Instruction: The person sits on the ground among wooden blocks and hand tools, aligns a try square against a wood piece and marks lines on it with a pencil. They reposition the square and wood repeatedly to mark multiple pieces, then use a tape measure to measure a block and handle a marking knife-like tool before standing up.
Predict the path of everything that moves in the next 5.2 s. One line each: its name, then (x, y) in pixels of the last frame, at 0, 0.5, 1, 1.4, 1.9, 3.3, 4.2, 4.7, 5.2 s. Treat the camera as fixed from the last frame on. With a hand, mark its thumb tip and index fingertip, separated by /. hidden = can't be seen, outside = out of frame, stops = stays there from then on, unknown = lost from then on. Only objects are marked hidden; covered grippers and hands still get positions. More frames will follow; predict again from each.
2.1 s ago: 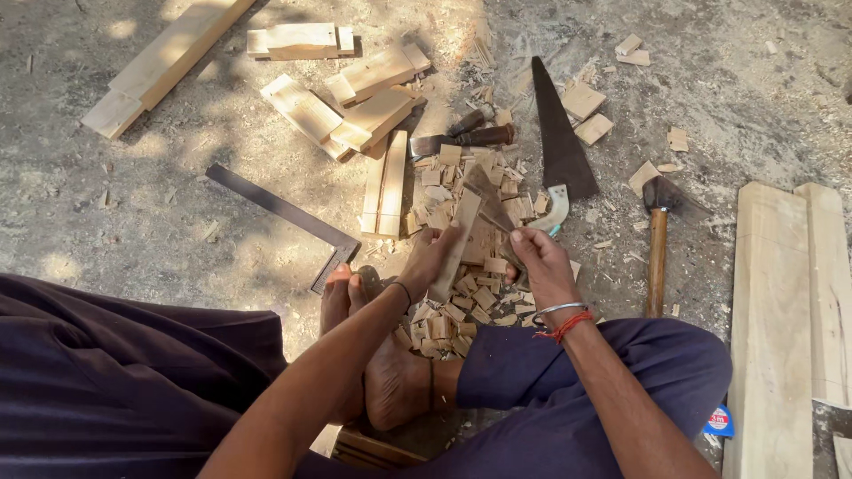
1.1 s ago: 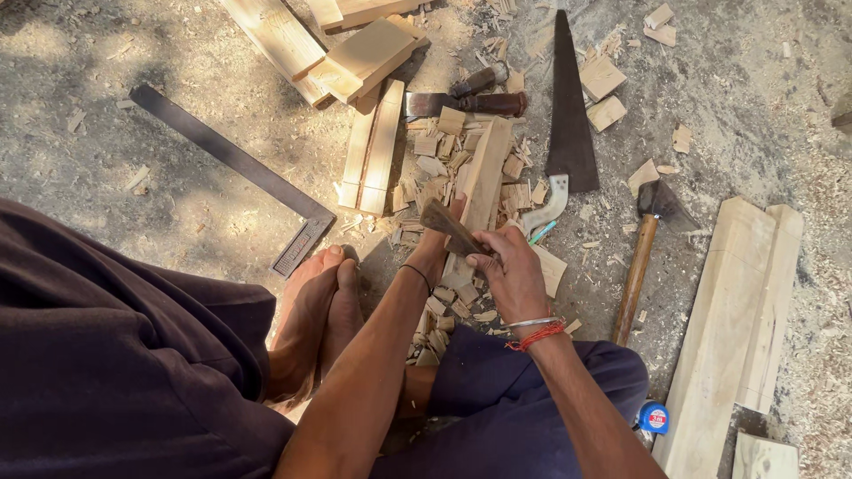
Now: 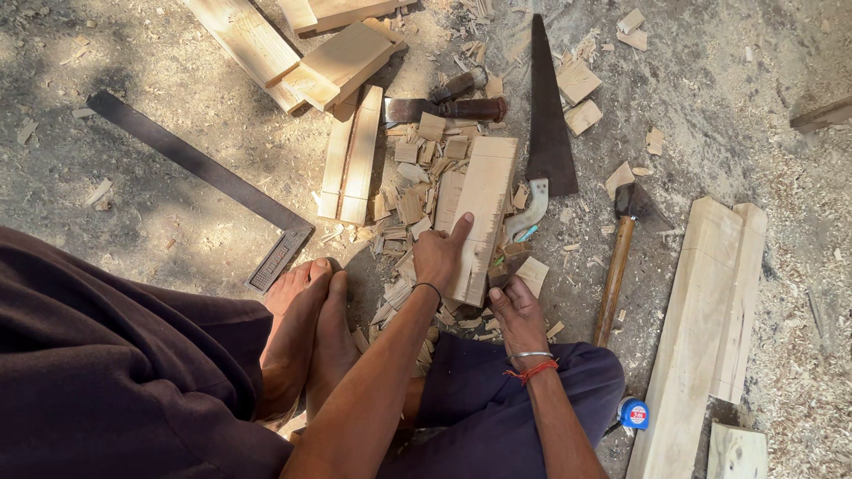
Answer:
light wooden block: (483, 220) (482, 221) (477, 218) (455, 209) (450, 209) (474, 224) (478, 216) (480, 222) (481, 224)
flat metal file: (501, 273) (500, 280) (501, 284) (479, 297) (450, 320) stops
blue and white tape measure: (634, 414) (634, 414) (634, 414) (634, 414) (634, 414) (478, 223) (469, 218) (504, 235) (518, 254)
left hand: (472, 216)/(457, 252) (473, 215)/(460, 248) (453, 201)/(452, 246) (437, 203)/(451, 234) (431, 209)/(448, 238) (463, 225)/(465, 204) (444, 206)/(441, 210) (451, 211)/(444, 220) (459, 217)/(445, 225)
right hand: (494, 290)/(490, 275) (495, 290)/(492, 272) (492, 286)/(484, 271) (475, 295)/(463, 293) (589, 305)/(581, 300) (465, 232)/(475, 207) (461, 228)/(467, 200) (498, 244)/(502, 215) (511, 263)/(516, 235)

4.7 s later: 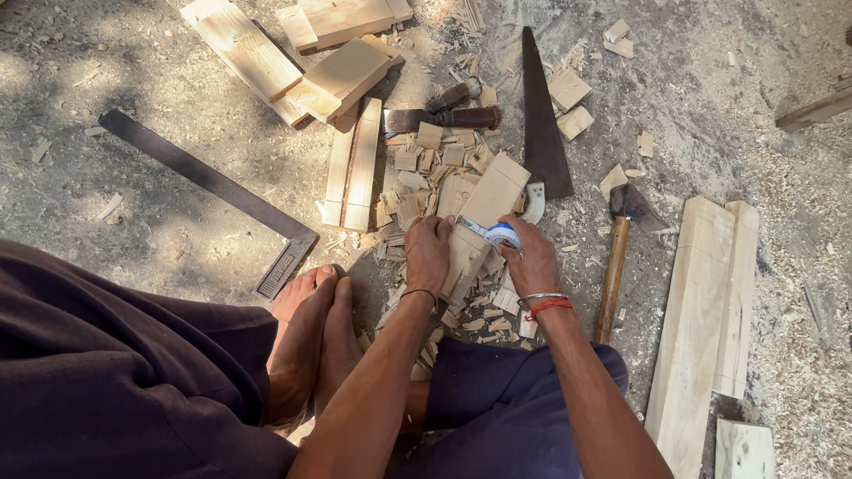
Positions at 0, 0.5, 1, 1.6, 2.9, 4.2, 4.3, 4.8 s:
light wooden block: (479, 226) (481, 228) (479, 229) (479, 227) (482, 227) (453, 213) stops
blue and white tape measure: (503, 238) (519, 256) (525, 257) (544, 215) (560, 209) (591, 304) stops
left hand: (451, 217)/(444, 226) (459, 222)/(446, 230) (459, 221)/(444, 232) (460, 223)/(446, 233) (461, 223)/(447, 229) (428, 216)/(432, 236) stops
right hand: (498, 247)/(501, 219) (511, 266)/(515, 238) (517, 272)/(508, 244) (543, 245)/(519, 208) (562, 239)/(536, 202) (473, 294)/(473, 271) (478, 292)/(479, 268) (460, 273)/(448, 228)

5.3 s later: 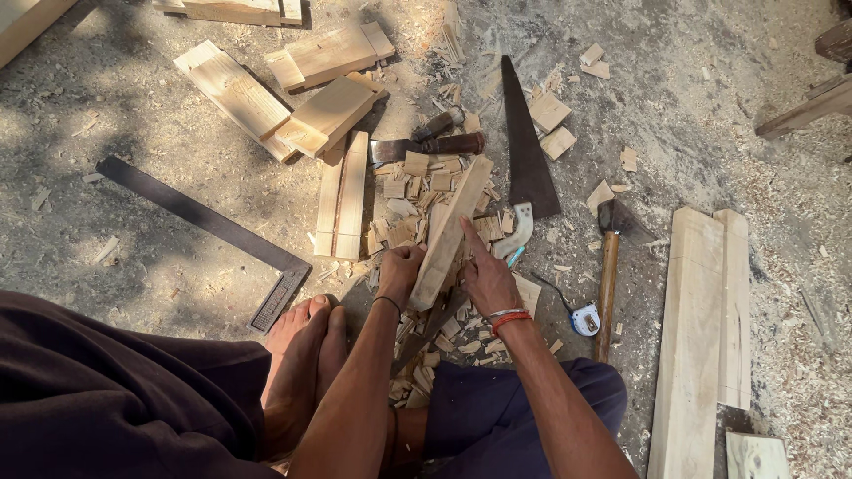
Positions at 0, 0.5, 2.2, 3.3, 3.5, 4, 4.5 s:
right hand: (469, 264)/(469, 213) (446, 333)/(426, 307) unknown

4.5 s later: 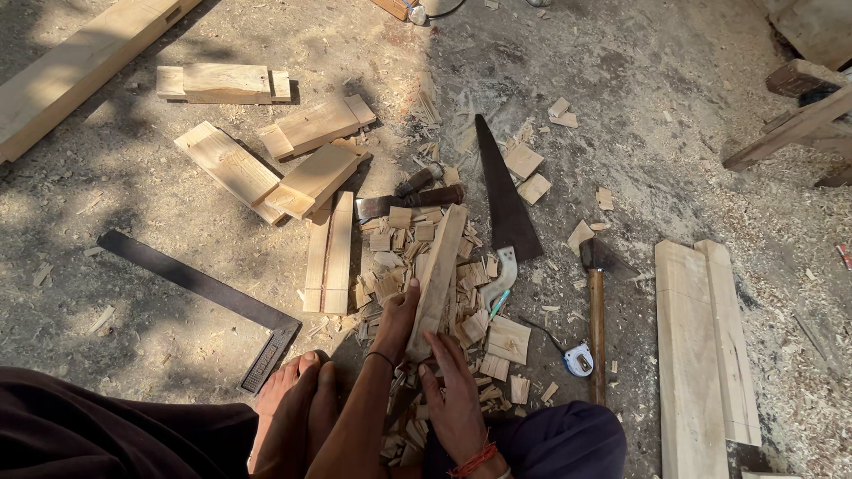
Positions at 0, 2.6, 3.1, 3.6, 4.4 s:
light wooden block: (437, 281) hidden hidden (436, 248) (424, 269)

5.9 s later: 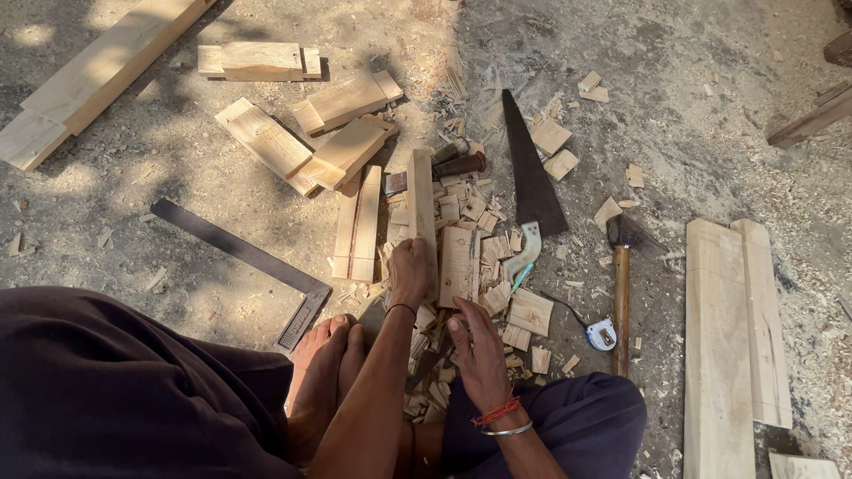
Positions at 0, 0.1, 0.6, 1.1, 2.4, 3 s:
left hand: (416, 236)/(416, 242) (414, 237)/(417, 243) (414, 225)/(412, 225) (444, 118)/(440, 82) (352, 133)/(323, 115) unknown
right hand: (453, 320)/(456, 298) (455, 321)/(457, 298) (466, 292)/(468, 268) (458, 160)/(452, 130) (293, 50)/(283, 48) unknown

